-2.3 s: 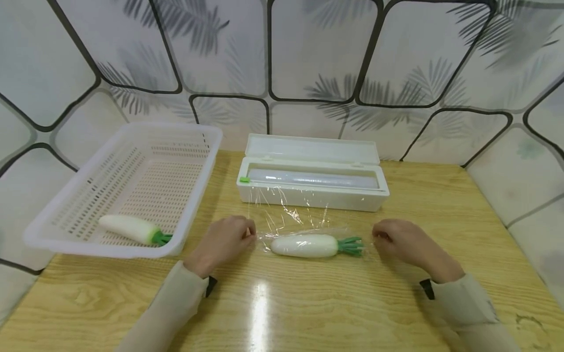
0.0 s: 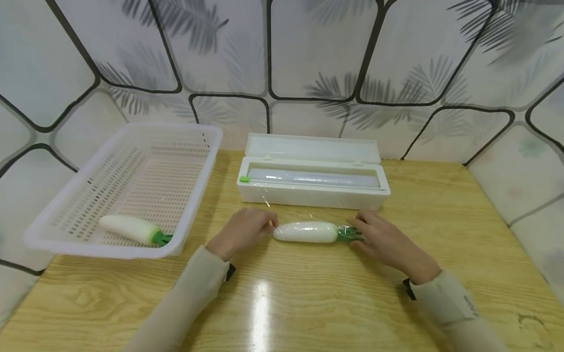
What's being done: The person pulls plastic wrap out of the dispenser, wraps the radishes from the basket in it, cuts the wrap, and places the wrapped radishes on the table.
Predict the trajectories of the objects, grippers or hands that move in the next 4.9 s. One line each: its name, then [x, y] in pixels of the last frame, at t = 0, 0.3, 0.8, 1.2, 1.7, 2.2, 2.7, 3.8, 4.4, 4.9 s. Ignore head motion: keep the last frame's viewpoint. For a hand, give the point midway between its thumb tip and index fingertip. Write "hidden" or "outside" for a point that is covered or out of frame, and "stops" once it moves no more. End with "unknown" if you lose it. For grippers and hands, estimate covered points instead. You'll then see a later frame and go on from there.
white radish with green leaves: [314, 232] [313, 229] [313, 226] [311, 217] [312, 221] stops
clear plastic wrap sheet: [312, 217] [311, 216] [310, 213] [309, 208] [313, 211] [312, 211] [258, 222] stops
left hand: [275, 228] [274, 227] [272, 227] [269, 223] [270, 224] [267, 216] [249, 183] [253, 177] [253, 182] [253, 183]
right hand: [348, 234] [344, 234] [349, 225] [349, 222] [349, 228] [349, 226] [348, 207] [257, 179] [241, 182] [242, 183]

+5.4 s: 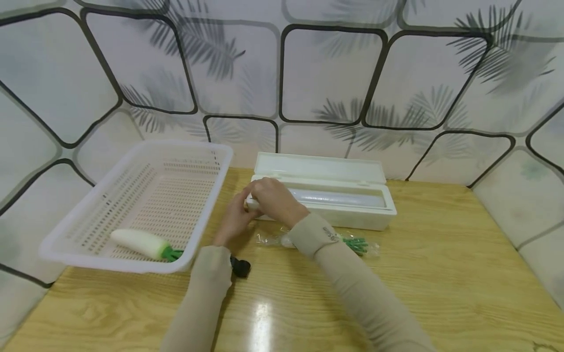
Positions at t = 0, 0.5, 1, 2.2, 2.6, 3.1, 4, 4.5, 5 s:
clear plastic wrap sheet: [273, 235] [273, 235] [273, 235] [273, 235] [273, 235] [326, 223] [332, 220] [325, 227] [327, 226]
left hand: [261, 196] [261, 194] [261, 194] [262, 197] [262, 195] [267, 202] [275, 209] [267, 203] [266, 201]
right hand: [255, 201] [291, 201] [356, 207] [385, 209] [378, 206] [378, 208] [329, 208] [319, 211] [361, 210]

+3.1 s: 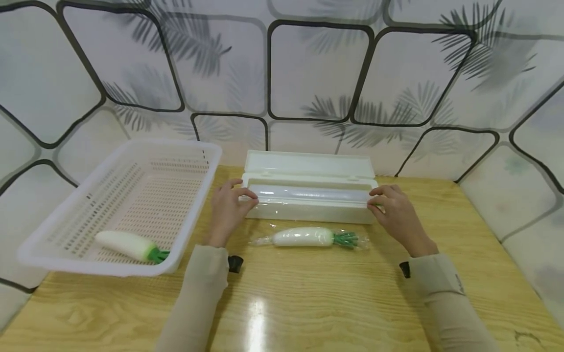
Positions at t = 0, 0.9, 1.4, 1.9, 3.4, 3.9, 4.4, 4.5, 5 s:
clear plastic wrap sheet: [309, 223] [312, 221] [307, 228] [309, 229] [313, 237] [314, 246] [314, 254] stops
left hand: [257, 200] [265, 208] [256, 202] [256, 200] [259, 216] [255, 238] [252, 272] [251, 275] [250, 268]
right hand: [367, 205] [319, 206] [309, 209] [351, 207] [380, 220] [385, 235] [384, 267] [382, 272] [374, 281]

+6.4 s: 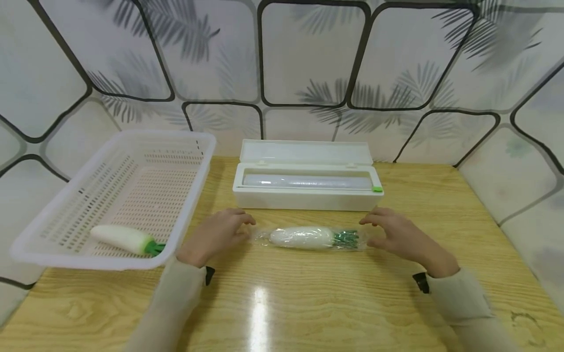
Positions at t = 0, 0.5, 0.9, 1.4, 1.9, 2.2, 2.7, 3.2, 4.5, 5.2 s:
white radish with green leaves: [310, 238] [311, 238] [311, 238] [311, 239] [311, 235] [311, 235] [311, 231] [311, 234] [324, 247] [332, 253]
clear plastic wrap sheet: [308, 238] [309, 238] [310, 238] [310, 239] [310, 235] [311, 235] [310, 231] [311, 234] [321, 251] [332, 260]
left hand: [252, 230] [258, 234] [256, 231] [263, 230] [263, 232] [264, 231] [264, 227] [270, 231] [295, 292] [324, 317]
right hand: [363, 234] [358, 236] [361, 236] [359, 241] [360, 239] [360, 238] [361, 232] [356, 232] [349, 209] [339, 206]

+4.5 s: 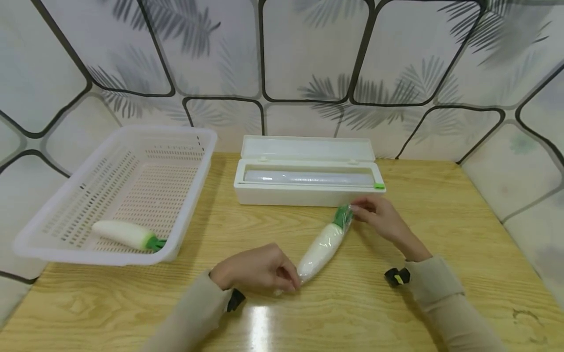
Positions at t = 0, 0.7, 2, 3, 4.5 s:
white radish with green leaves: [325, 244] [334, 250] [324, 255] [374, 239] [442, 200]
clear plastic wrap sheet: [323, 248] [333, 257] [324, 261] [369, 241] [440, 198]
left hand: [296, 289] [325, 314] [268, 229] [306, 241] [330, 274]
right hand: [351, 206] [340, 203] [326, 239] [383, 235] [448, 215]

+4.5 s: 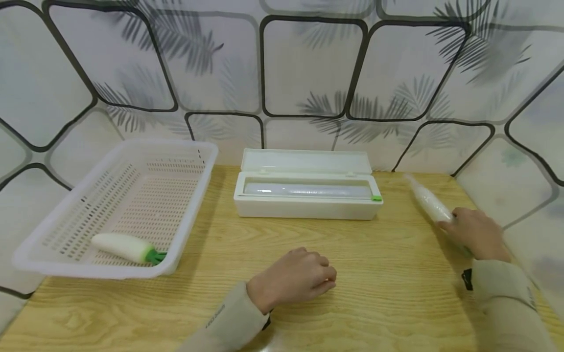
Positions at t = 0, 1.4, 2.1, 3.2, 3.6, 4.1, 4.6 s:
white radish with green leaves: [438, 210] [430, 201] [441, 219] stops
clear plastic wrap sheet: [436, 208] [427, 199] [443, 222] stops
left hand: [330, 284] [295, 237] [272, 209] [253, 193] [253, 194] [252, 191] [252, 185]
right hand: [445, 225] [415, 194] [380, 198] [365, 198] [364, 199] [365, 196] [359, 196]

